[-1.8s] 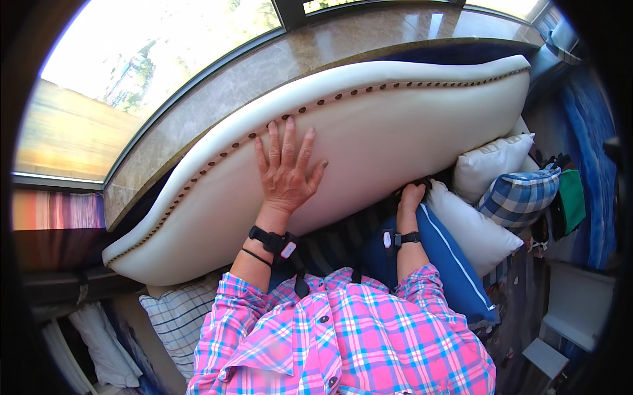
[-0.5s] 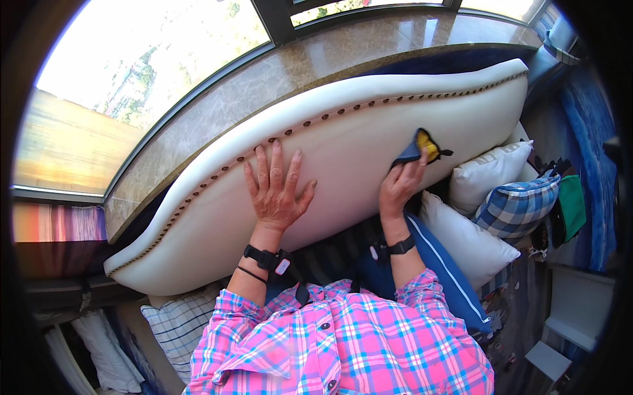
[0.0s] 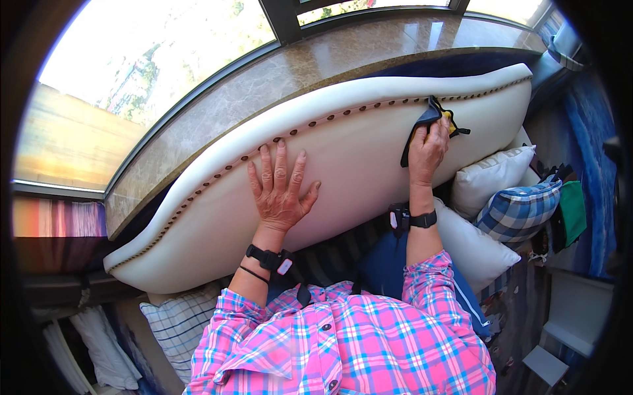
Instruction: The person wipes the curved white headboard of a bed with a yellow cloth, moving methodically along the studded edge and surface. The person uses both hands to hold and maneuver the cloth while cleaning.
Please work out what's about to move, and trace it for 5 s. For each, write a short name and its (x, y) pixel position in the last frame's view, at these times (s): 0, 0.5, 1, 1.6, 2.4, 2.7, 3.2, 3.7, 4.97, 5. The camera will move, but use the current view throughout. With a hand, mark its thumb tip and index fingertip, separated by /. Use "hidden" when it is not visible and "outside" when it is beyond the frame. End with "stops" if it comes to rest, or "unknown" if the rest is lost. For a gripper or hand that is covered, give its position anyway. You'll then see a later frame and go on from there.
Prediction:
yellow and grey cleaning cloth: (433, 119) (369, 145) (371, 138) (360, 125) (420, 162) (426, 156) (385, 147) (367, 133) (352, 157) (352, 157)
right hand: (423, 123)/(432, 115) (354, 168)/(359, 146) (356, 161)/(365, 140) (352, 146)/(356, 122) (403, 170)/(415, 159) (410, 164)/(421, 154) (372, 168)/(378, 145) (358, 157)/(362, 132) (337, 184)/(339, 164) (338, 184)/(340, 164)

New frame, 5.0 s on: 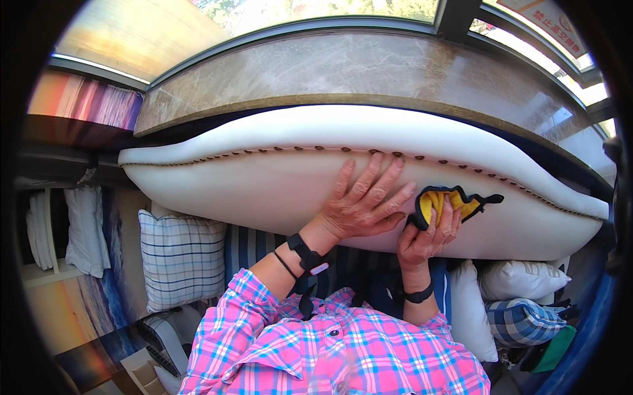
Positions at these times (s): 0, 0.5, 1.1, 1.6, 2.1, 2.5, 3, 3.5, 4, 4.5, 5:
yellow and grey cleaning cloth: (445, 204) (458, 211) (465, 215) (464, 217) (435, 232) (431, 248) (416, 235) (396, 231) (402, 237) (410, 245) (386, 244)
left hand: (401, 211)/(409, 182) (408, 212)/(420, 184) (410, 214)/(428, 185) (406, 214)/(428, 190) (400, 214)/(421, 188) (398, 205)/(418, 180) stops
right hand: (415, 220)/(430, 203) (436, 221)/(451, 205) (436, 215)/(459, 208) (438, 212)/(461, 209) (408, 221)/(428, 223) (416, 237)/(432, 239) (433, 240)/(431, 234) (416, 232)/(415, 227) (378, 232)/(379, 222) (402, 243)/(408, 239) (366, 233)/(391, 240)

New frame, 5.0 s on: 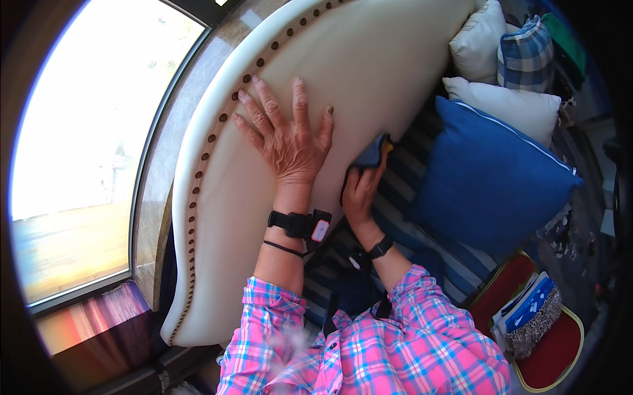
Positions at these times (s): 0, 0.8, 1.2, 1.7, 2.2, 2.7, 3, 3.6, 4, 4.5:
yellow and grey cleaning cloth: (373, 153) hidden hidden hidden (367, 186) (379, 157) (322, 195) (334, 132) (308, 73) (232, 141)
left hand: (325, 112)/(298, 79) (327, 111)/(299, 79) (328, 110)/(301, 78) (285, 170)/(256, 140) (280, 180)/(249, 157) (280, 181)/(249, 158) (282, 181)/(251, 158) (277, 177)/(252, 159) (277, 177)/(253, 160) (230, 180)/(195, 178)
right hand: (351, 167)/(371, 146) (364, 187)/(357, 183) (381, 167)/(369, 163) (359, 192)/(352, 188) (371, 175)/(377, 169) (365, 169)/(381, 154) (311, 221)/(315, 202) (321, 164)/(329, 139) (300, 100)/(300, 71) (248, 161)/(226, 152)

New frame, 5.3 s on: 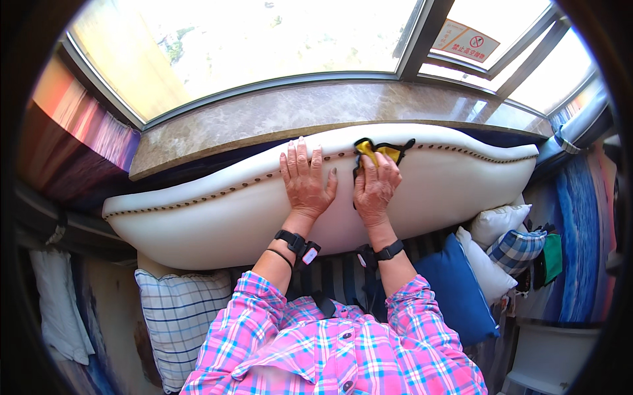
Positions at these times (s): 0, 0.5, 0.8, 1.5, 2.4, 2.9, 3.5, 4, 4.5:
yellow and grey cleaning cloth: (379, 155) (401, 153) (409, 153) (336, 149) (334, 134) (212, 181) (251, 180) (212, 200) (214, 202)
left hand: (332, 171)/(317, 145) (332, 170)/(318, 145) (332, 171)/(318, 145) (331, 173)/(316, 146) (371, 154)/(356, 122) (233, 173)/(215, 165) (273, 199)/(258, 180) (234, 193)/(216, 194) (232, 201)/(216, 196)
right hand: (362, 170)/(365, 155) (394, 163)/(400, 150) (418, 146)/(423, 137) (360, 121)/(360, 109) (400, 123)/(396, 119) stops

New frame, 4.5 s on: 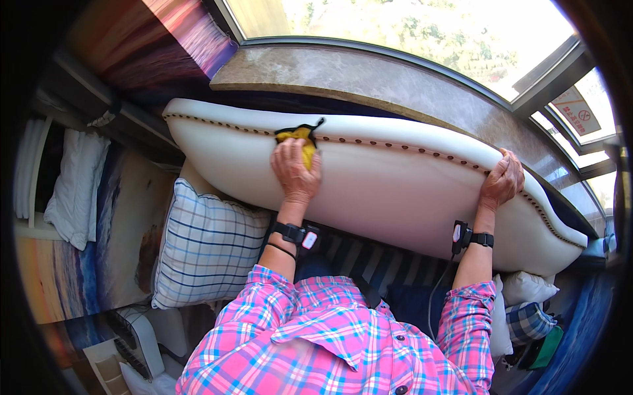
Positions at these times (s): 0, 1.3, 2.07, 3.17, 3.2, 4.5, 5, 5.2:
yellow and grey cleaning cloth: (298, 143) (375, 129) (350, 145) (320, 169) (308, 168) (421, 178) (359, 192) (425, 182)
left hand: (317, 150)/(302, 138) (394, 152)/(385, 125) (376, 169)/(363, 148) (335, 194)/(331, 176) (320, 192)/(312, 172) (413, 210)/(430, 198) (358, 217)/(375, 209) (416, 212)/(435, 203)

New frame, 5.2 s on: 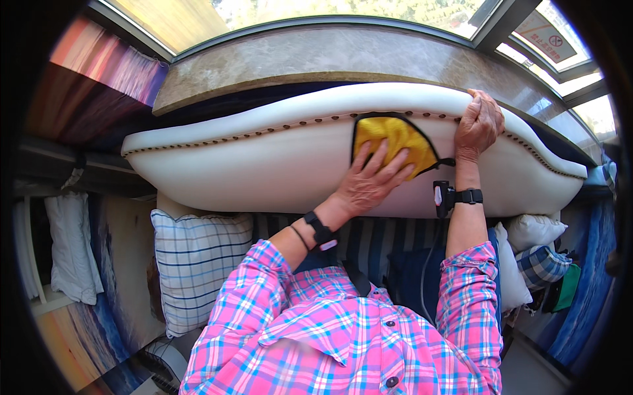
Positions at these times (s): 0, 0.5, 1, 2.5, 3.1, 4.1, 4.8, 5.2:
yellow and grey cleaning cloth: (393, 145) (417, 153) (418, 155) (399, 189) (391, 188) (442, 181) (429, 215) (422, 217)
left hand: (391, 180)/(409, 166) (397, 179)/(417, 157) (395, 169)/(413, 149) (391, 128)/(384, 85) (389, 128)/(385, 85) (387, 126)/(383, 84) (415, 166)/(430, 134) (411, 164)/(428, 134)
right hand: (477, 98)/(471, 90) (476, 98)/(472, 90) (486, 134)/(496, 124) (372, 199)/(386, 183) (367, 199)/(378, 183) (414, 183)/(438, 174) (418, 208)/(428, 214) (432, 215)/(429, 208)

